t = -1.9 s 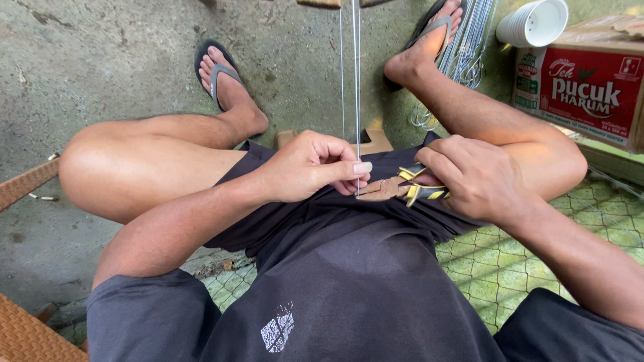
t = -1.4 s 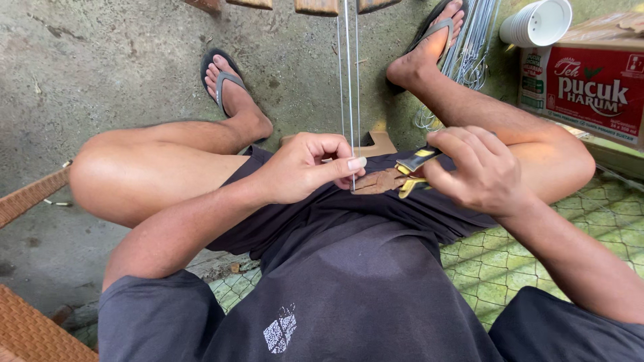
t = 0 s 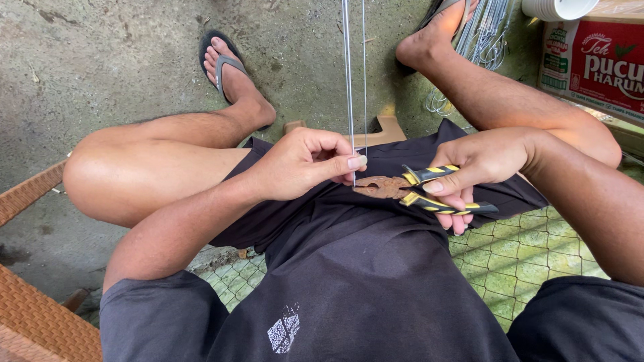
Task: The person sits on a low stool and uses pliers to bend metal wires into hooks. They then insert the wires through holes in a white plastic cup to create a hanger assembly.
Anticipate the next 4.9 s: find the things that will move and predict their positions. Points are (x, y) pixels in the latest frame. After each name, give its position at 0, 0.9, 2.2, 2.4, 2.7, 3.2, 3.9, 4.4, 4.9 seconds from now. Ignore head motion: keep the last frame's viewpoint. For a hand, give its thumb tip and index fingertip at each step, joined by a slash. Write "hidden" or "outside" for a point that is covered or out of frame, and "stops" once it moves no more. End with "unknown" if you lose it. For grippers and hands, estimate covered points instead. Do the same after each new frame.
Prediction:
pliers with yellow and black handles: (411, 189) (408, 184) (410, 147) (407, 141) (440, 50) outside outside stops
three-strand metal wire hanger: (351, 65) (350, 71) outside outside outside outside outside outside outside
left hand: (355, 162)/(359, 171) (356, 159)/(353, 172) (356, 132)/(364, 143) (363, 135)/(365, 146) (359, 138)/(366, 147) (348, 124)/(362, 124) (349, 87)/(364, 71) (322, 36)/(322, 6) (305, 18)/outside
right hand: (428, 191)/(459, 211) (418, 210)/(442, 203) (434, 166)/(442, 153) (422, 163)/(422, 150) (445, 87)/(432, 43) outside (355, 60)/(350, 28) (383, 22)/outside (401, 9)/outside

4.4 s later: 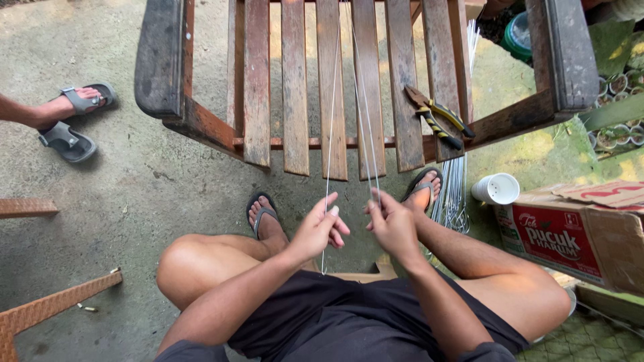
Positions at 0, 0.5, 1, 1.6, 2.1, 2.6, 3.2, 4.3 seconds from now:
three-strand metal wire hanger: (348, 126) (354, 133) (355, 140) (345, 130) (354, 139) (358, 140) (348, 137) (370, 138)
left hand: (335, 209)/(336, 193) (326, 199)/(331, 189) (325, 216)/(312, 198) (345, 234)/(352, 234) (356, 237)/(364, 234) (363, 238)/(371, 231) (363, 232)/(372, 226) (389, 241)/(392, 232)
right hand: (371, 205)/(371, 189) (380, 200)/(387, 194) (352, 211)/(348, 209) (348, 214)/(350, 199) (378, 216)/(373, 207) (383, 219)/(382, 207) (356, 230)/(350, 214) (407, 223)/(402, 216)

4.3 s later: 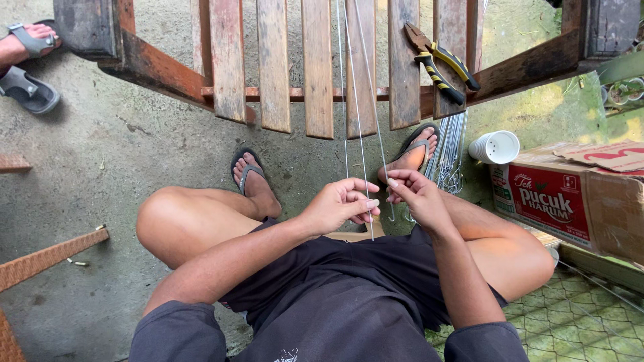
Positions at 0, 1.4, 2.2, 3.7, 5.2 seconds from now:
pliers with yellow and black handles: (435, 57) (451, 149) (409, 258) (408, 258) (398, 254)
three-strand metal wire hanger: (356, 85) (348, 135) (349, 179) (352, 177) (352, 175)
left hand: (371, 202)/(376, 192) (354, 210)/(366, 192) (353, 225)/(364, 215) (356, 228)/(368, 222) (356, 228)/(365, 227)
right hand: (393, 182)/(389, 174) (442, 173)/(446, 158) (425, 281)/(413, 262) (429, 276)/(420, 263) (424, 243)/(410, 226)

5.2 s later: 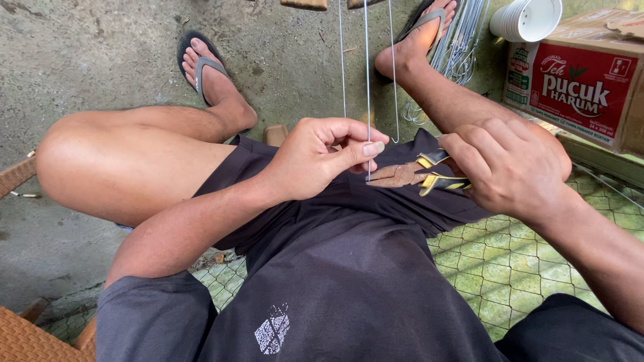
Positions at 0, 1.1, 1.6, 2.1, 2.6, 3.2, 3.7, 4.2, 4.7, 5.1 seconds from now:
pliers with yellow and black handles: (423, 174) (411, 182) (407, 176) (406, 173) (400, 169) (398, 163) (404, 160) outside outside outside
three-strand metal wire hanger: (367, 65) (351, 63) (350, 59) (350, 62) (350, 59) (350, 57) (342, 20) outside outside outside
left hand: (374, 147)/(384, 144) (355, 140)/(364, 133) (353, 141)/(362, 132) (354, 145)/(361, 138) (356, 143)/(361, 141) (355, 144)/(359, 138) (350, 138)/(357, 131) (351, 122)/(359, 114) (349, 113)/(358, 105) (352, 112)/(359, 105)
right hand: (461, 160)/(446, 139) (428, 193)/(428, 214) (423, 176)/(442, 198) (419, 185)/(445, 200) (410, 196)/(422, 183) (417, 182)/(421, 164) (413, 187)/(422, 173) outside outside (394, 30)/(398, 26)

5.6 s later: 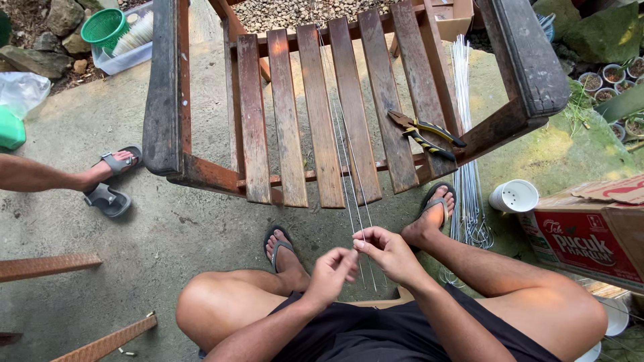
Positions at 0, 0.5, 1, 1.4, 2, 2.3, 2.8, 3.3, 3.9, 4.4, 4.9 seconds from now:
three-strand metal wire hanger: (344, 156) (346, 157) (349, 156) (346, 154) (344, 153) (345, 151) (345, 169) (345, 177) (350, 134) (349, 127) (349, 128)
white plastic cup: (518, 196) (518, 196) (518, 196) (518, 196) (518, 196) (518, 196) (518, 196) (518, 196) (519, 180) (516, 177) (518, 173)
left hand: (357, 254)/(360, 254) (363, 238)/(368, 228) (355, 244)/(361, 231) (353, 245)/(358, 233) (342, 248)/(329, 231) (354, 258)/(358, 254) (363, 291)/(367, 286) (359, 293)/(372, 289) (395, 262)/(407, 260) (392, 258)/(403, 254) (391, 255)/(403, 251)
right hand: (360, 243)/(354, 238) (368, 242)/(360, 236) (378, 242)/(369, 236) (378, 243)/(369, 237) (364, 246)/(357, 240) (360, 247)/(357, 242) (356, 266)/(354, 259) (494, 212)/(499, 216) (520, 184)/(516, 200) (508, 188)/(509, 202) (500, 186)/(507, 196)

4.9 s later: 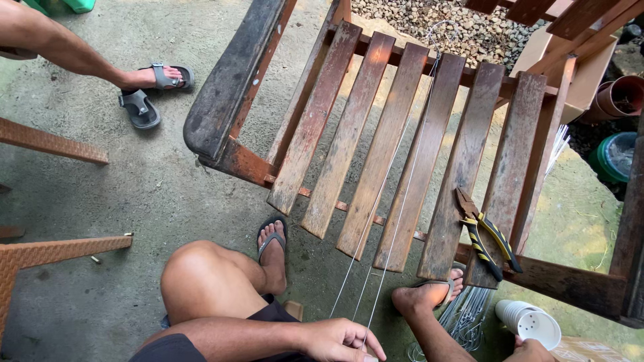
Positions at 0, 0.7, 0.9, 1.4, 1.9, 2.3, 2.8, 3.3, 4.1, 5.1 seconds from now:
three-strand metal wire hanger: (393, 196) (382, 219) (378, 222) (369, 236) (364, 238) (368, 241) (360, 266) (339, 321) (343, 315) (338, 327)
white plastic cup: (537, 328) outside outside outside outside outside outside outside outside outside
left hand: (366, 359)/(379, 359) outside/(370, 356) outside/(363, 357) outside outside outside outside/(336, 323) outside outside outside/(319, 357)
right hand: (511, 328)/(511, 341) outside outside (389, 357)/(369, 342) (363, 355)/(354, 340) outside/(357, 342) outside outside outside/(333, 359) outside

